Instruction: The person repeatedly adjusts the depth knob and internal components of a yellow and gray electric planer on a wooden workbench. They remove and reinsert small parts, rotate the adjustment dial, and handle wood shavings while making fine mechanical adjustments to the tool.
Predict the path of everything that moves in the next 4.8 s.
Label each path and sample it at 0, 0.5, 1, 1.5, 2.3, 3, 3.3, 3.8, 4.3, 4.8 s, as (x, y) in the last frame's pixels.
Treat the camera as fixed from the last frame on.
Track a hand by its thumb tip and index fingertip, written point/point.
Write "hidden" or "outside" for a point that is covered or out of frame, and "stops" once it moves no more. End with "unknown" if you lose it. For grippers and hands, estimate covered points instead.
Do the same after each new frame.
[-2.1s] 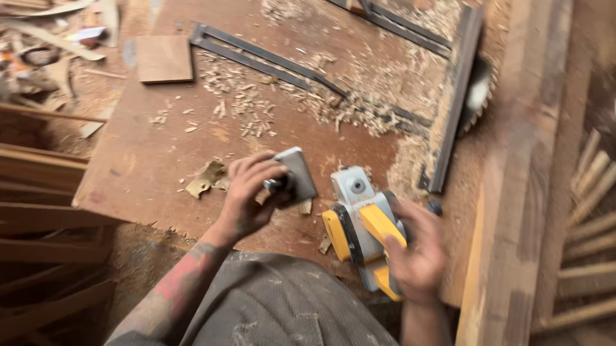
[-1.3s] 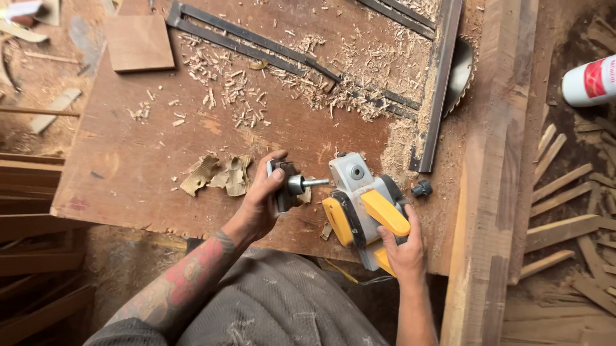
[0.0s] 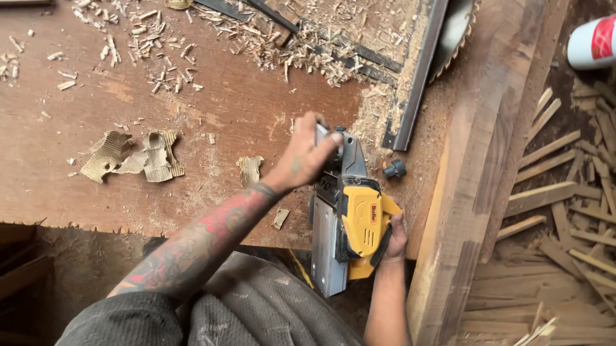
yellow and gray electric planer: (350, 216) (345, 217) (351, 220) (360, 225) (320, 213) (322, 184) (323, 184) (322, 185) (323, 190) (328, 188)
metal planer front plate with threaded post: (324, 146) (327, 146) (329, 152) (334, 152) (268, 154) (271, 148) stops
left hand: (332, 134)/(320, 120) (338, 137)/(325, 118) (322, 132)/(329, 118) (339, 133)/(339, 123) (272, 192)/(302, 127) (268, 171)/(292, 125) (269, 172)/(290, 125) (267, 175)/(291, 124) (251, 180)/(248, 159) (241, 189)/(242, 177)
right hand: (398, 209)/(387, 192) (394, 216)/(388, 200) (395, 218)/(389, 204) (400, 218)/(390, 203) (375, 242)/(385, 215) (357, 212)/(370, 189) (358, 216)/(370, 195) (359, 217)/(371, 197) (359, 219)/(373, 198) (367, 214)/(380, 194)

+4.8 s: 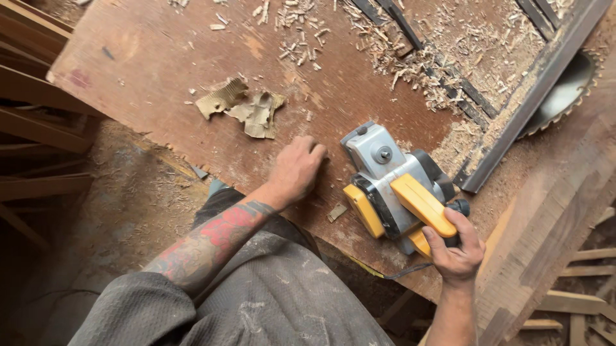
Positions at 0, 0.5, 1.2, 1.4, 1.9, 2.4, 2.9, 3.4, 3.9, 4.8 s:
small cardboard scrap: (338, 155) (343, 155) (346, 159) (347, 159) (345, 154) (348, 161) stops
left hand: (315, 162)/(321, 151) (332, 147)/(333, 144) (340, 148)/(336, 150) (340, 146)/(336, 146) (338, 145)/(333, 136) (347, 163)/(348, 143) (344, 159)/(348, 142) (349, 157)/(350, 141) (353, 156)/(346, 140) (356, 153)/(348, 142)

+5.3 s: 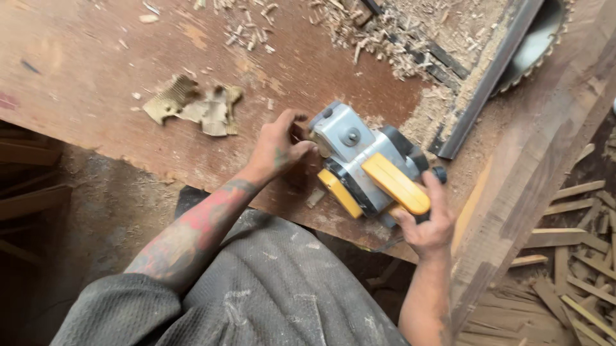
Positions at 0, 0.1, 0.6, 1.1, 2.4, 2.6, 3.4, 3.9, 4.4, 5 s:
larger torn corrugated cardboard piece: (170, 99) (170, 99) (177, 86) (231, 85) (358, 94) (346, 112) (357, 120) (357, 156) (344, 181) (354, 149)
left hand: (315, 143)/(305, 120) (281, 130)/(276, 115) (164, 90)/(159, 73) (206, 60)/(203, 58) (371, 41)/(371, 34) (352, 66)/(347, 62) (372, 71)/(370, 67) (362, 132)/(370, 123) (340, 156)/(341, 161) (359, 133)/(358, 122)
right hand: (399, 206)/(426, 179) (408, 206)/(434, 187) (233, 118)/(228, 107) (228, 65)/(223, 56) (363, 80)/(367, 69) (362, 95)/(363, 89) (372, 113)/(371, 114) (376, 155)/(375, 144) (369, 179)/(368, 172) (371, 144)/(373, 127)

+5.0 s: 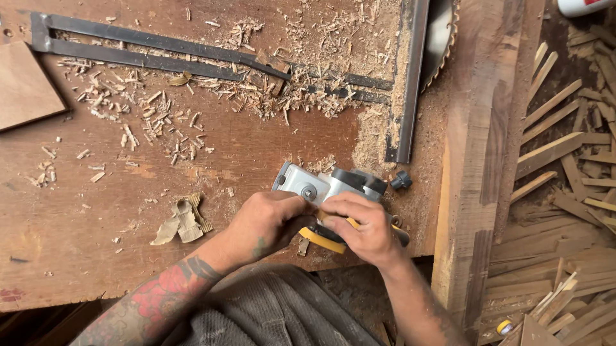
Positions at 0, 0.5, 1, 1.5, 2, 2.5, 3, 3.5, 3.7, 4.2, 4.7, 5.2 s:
larger torn corrugated cardboard piece: (319, 213) (324, 181) (323, 165) (290, 142) (325, 137) (313, 149) hidden hidden hidden (311, 168) stops
left hand: (311, 223)/(307, 215) (325, 182)/(321, 178) (321, 164)/(324, 166) (286, 138)/(292, 141) (321, 141)/(320, 134) (307, 148)/(303, 143) (303, 156)/(300, 157) (296, 164)/(292, 166) (299, 158)/(295, 160) (294, 162)/(285, 165) stops
right hand: (326, 221)/(322, 205) (327, 187)/(326, 182) (333, 171)/(327, 165) (363, 158)/(366, 155) (328, 140)/(327, 132) (319, 156)/(317, 155) (316, 167)/(318, 164) (320, 165)/(314, 165) (317, 167)/(316, 171) (322, 167)/(324, 171) (323, 171)/(328, 176) (323, 165)/(323, 175)

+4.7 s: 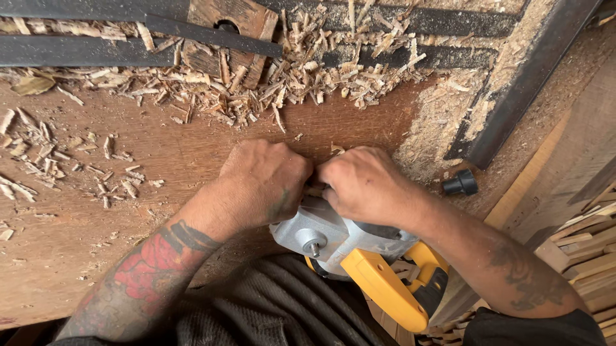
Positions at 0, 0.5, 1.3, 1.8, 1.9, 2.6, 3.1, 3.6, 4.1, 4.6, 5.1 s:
left hand: (290, 185)/(287, 186) (289, 186)/(283, 185) (289, 181)/(285, 180) (296, 181)/(289, 178) (286, 181)/(284, 181) (297, 185)/(308, 181) (289, 201)/(303, 189) (287, 201)/(304, 180) (289, 200)/(290, 187) (292, 200)/(294, 183) (290, 192)/(302, 172)
right hand: (339, 184)/(344, 196) (339, 174)/(338, 189) (335, 183)/(337, 192) (324, 184)/(335, 188) (328, 187)/(340, 190) (330, 184)/(347, 189) (349, 187)/(338, 186) (341, 198)/(337, 192) (343, 194)/(347, 195) (343, 189)/(346, 194) (386, 192)/(377, 184)

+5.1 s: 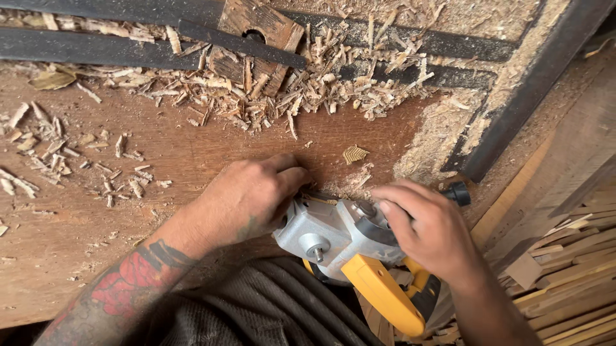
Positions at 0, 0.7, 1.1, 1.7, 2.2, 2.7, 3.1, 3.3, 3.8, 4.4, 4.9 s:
yellow and gray electric planer: (353, 258) (352, 261) (355, 259) (381, 229) (365, 256) (376, 248) (375, 243) (378, 232) (412, 199) (405, 193) (403, 194)
small cardboard scrap: hidden hidden hidden (288, 267) (288, 267) (288, 267) (288, 267) (288, 267) (288, 267) (307, 255) (308, 250)
left hand: (293, 200)/(306, 180) (296, 274)/(328, 222) (299, 259)/(329, 212) (200, 279)/(179, 278) (272, 284)/(254, 282) (363, 267)/(357, 226) (360, 246)/(351, 204) (363, 255)/(356, 207) (327, 243)/(317, 203) (325, 209)/(315, 198) (321, 205)/(317, 197)
right hand: (386, 203)/(376, 194) (359, 313)/(373, 285) (362, 305)/(369, 286) (402, 291)/(432, 268) (427, 278)/(446, 250) (403, 284)/(417, 257) (386, 282)/(396, 253) (400, 262)/(410, 228) (442, 255)/(460, 226) (441, 249)/(461, 222) (444, 250)/(462, 229)

